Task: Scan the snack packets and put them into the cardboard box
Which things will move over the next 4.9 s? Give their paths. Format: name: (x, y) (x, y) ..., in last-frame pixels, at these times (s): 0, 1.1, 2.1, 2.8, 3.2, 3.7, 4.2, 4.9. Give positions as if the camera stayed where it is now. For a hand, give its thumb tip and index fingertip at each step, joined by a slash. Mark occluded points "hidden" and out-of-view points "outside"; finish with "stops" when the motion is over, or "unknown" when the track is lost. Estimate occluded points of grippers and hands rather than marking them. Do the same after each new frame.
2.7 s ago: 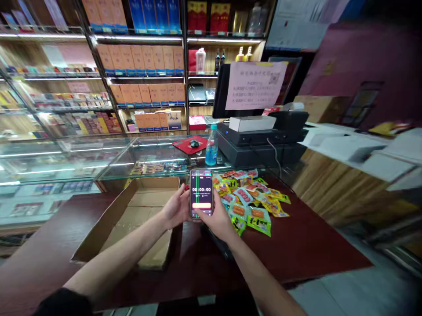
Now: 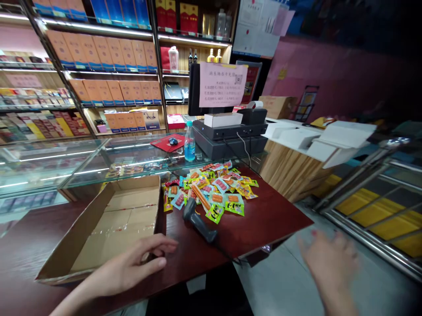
black barcode scanner: (196, 219) (192, 213) (186, 195) (185, 195) (186, 194) (184, 193) (185, 191) (215, 192)
yellow packet of red sausages: hidden hidden (170, 176) (170, 178) (170, 178) (163, 174) (133, 207) (133, 207)
left hand: (162, 259)/(175, 242) (191, 184)/(190, 183) (171, 177)/(171, 176) (171, 179)/(171, 177) (172, 179)/(171, 176) (166, 174)/(166, 172) (146, 179)/(142, 178) (188, 187)/(188, 182)
right hand: (295, 226)/(298, 224) (197, 225)/(196, 214) (186, 205)/(185, 200) (183, 204)/(183, 200) (184, 202)/(185, 201) (182, 201)/(184, 202) (182, 198)/(185, 199) (213, 199)/(215, 201)

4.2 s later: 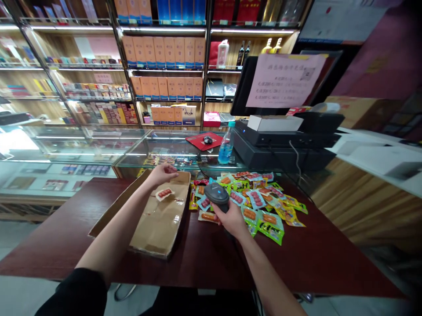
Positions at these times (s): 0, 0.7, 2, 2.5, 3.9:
black barcode scanner: (217, 197) (250, 207) (206, 205) (205, 204) (248, 208)
green snack packet: hidden hidden (192, 187) (191, 187) (165, 187)
left hand: (180, 175)/(176, 173) (218, 191)/(217, 186) (187, 187)/(186, 185) (186, 187)/(186, 185) (220, 206)/(222, 198)
right hand: (213, 203)/(214, 205) (246, 214)/(247, 216) (203, 214)/(204, 207) (203, 213)/(203, 207) (243, 215)/(246, 218)

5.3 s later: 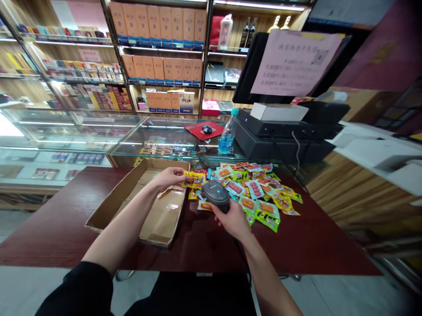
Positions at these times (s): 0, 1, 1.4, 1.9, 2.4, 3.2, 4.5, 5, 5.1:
black barcode scanner: (216, 196) (215, 194) (215, 194) (288, 204) (340, 241) (216, 191) (206, 190) (227, 191) (232, 192)
yellow packet of red sausages: (194, 179) (196, 180) (193, 179) (176, 187) stops
green snack packet: (247, 222) (247, 222) (247, 222) (247, 222) (250, 223) (197, 181) (185, 175) (164, 199) (164, 199)
left hand: (191, 178)/(189, 178) (191, 178)/(189, 178) (189, 177)/(187, 177) (195, 175)/(190, 171) (246, 226)/(255, 216) (201, 180)/(199, 172) (188, 176)/(187, 172) (184, 179)/(182, 174) (198, 187)/(197, 182)
right hand: (213, 205)/(216, 208) (212, 204)/(214, 204) (212, 203)/(214, 203) (278, 212)/(282, 214) (326, 246)/(327, 250) (214, 202)/(214, 196) (205, 201)/(206, 195) (224, 200)/(225, 198) (229, 202)/(231, 201)

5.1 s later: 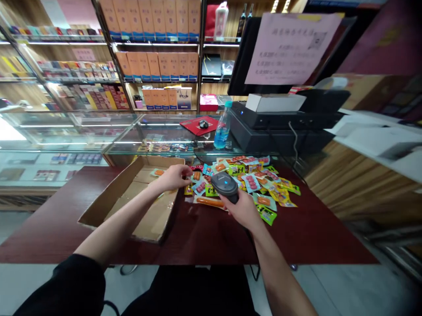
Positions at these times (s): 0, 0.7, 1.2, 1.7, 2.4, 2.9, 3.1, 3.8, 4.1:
black barcode scanner: (225, 186) (243, 197) (234, 195) (232, 194) (231, 194) (231, 191) (227, 189) (234, 187) (242, 189)
long yellow sausage packet: (209, 202) (217, 197) (205, 176) (205, 175) (204, 176) (200, 170) (174, 160) (136, 182) (136, 182)
left hand: (191, 182)/(191, 177) (207, 198)/(210, 196) (193, 180)/(196, 177) (191, 179)/(194, 176) (191, 179)/(194, 176) (187, 173)/(189, 171) (164, 167)/(165, 163) (194, 177)/(193, 175) (212, 187)/(214, 183)
right hand: (222, 196)/(225, 195) (239, 205)/(242, 206) (231, 205)/(233, 204) (230, 204)/(231, 202) (229, 204)/(230, 203) (228, 201)/(231, 202) (224, 198)/(228, 200) (230, 196)/(233, 198) (238, 198)/(241, 200)

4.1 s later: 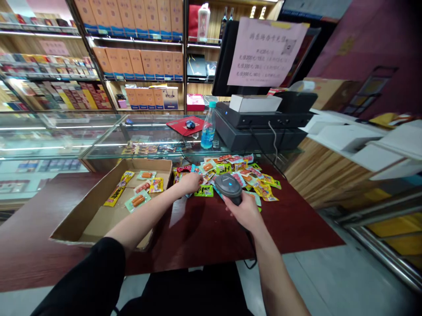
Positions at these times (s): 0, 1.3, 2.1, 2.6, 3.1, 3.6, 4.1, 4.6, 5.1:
black barcode scanner: (228, 188) (222, 191) (223, 189) (209, 184) (207, 182) (241, 187) (258, 191) (224, 187) (198, 190)
green snack packet: (204, 190) (207, 172) (206, 170) (160, 157) (147, 170) (136, 182) stops
blue snack packet: (238, 178) (238, 178) (238, 178) (238, 178) (238, 178) (237, 180) (236, 181) (197, 168) (181, 171)
left hand: (200, 187)/(202, 183) (205, 173)/(203, 172) (205, 172)/(202, 171) (158, 156)/(156, 155) (173, 168)/(171, 166) (226, 184)/(226, 180) (237, 189)/(238, 178) (200, 172)/(196, 168) (180, 174)/(180, 170)
right hand: (225, 197)/(227, 198) (220, 200)/(222, 199) (220, 198)/(222, 198) (206, 193)/(208, 191) (205, 192)/(208, 190) (239, 197)/(240, 194) (254, 199)/(256, 198) (222, 196)/(224, 193) (197, 201)/(197, 193)

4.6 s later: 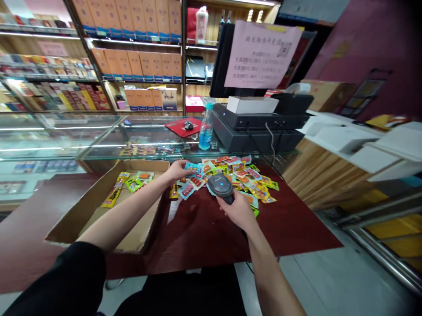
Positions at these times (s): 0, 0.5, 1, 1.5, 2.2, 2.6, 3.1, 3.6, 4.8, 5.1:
black barcode scanner: (221, 188) (195, 191) (197, 190) (196, 190) (199, 188) (212, 189) (213, 191) (214, 194) (214, 193) (210, 190)
blue snack packet: (194, 169) (175, 172) (177, 175) (173, 171) (126, 193) stops
blue snack packet: (187, 190) (187, 190) (187, 190) (187, 190) (187, 190) (188, 190) (190, 188) (190, 176) (192, 173) (164, 166)
left hand: (197, 173)/(193, 169) (177, 175)/(177, 171) (176, 178)/(176, 172) (174, 173)/(172, 169) (152, 170)/(150, 165) (190, 188)/(190, 184) (186, 198)/(187, 192) (193, 183)/(193, 182) (194, 178)/(190, 175) (164, 169)/(161, 166)
right hand: (219, 197)/(221, 194) (193, 202)/(194, 195) (195, 201)/(196, 194) (194, 201)/(195, 194) (197, 198)/(199, 194) (209, 198)/(211, 194) (211, 199)/(213, 198) (212, 202)/(214, 199) (212, 201)/(213, 199) (207, 199)/(209, 195)

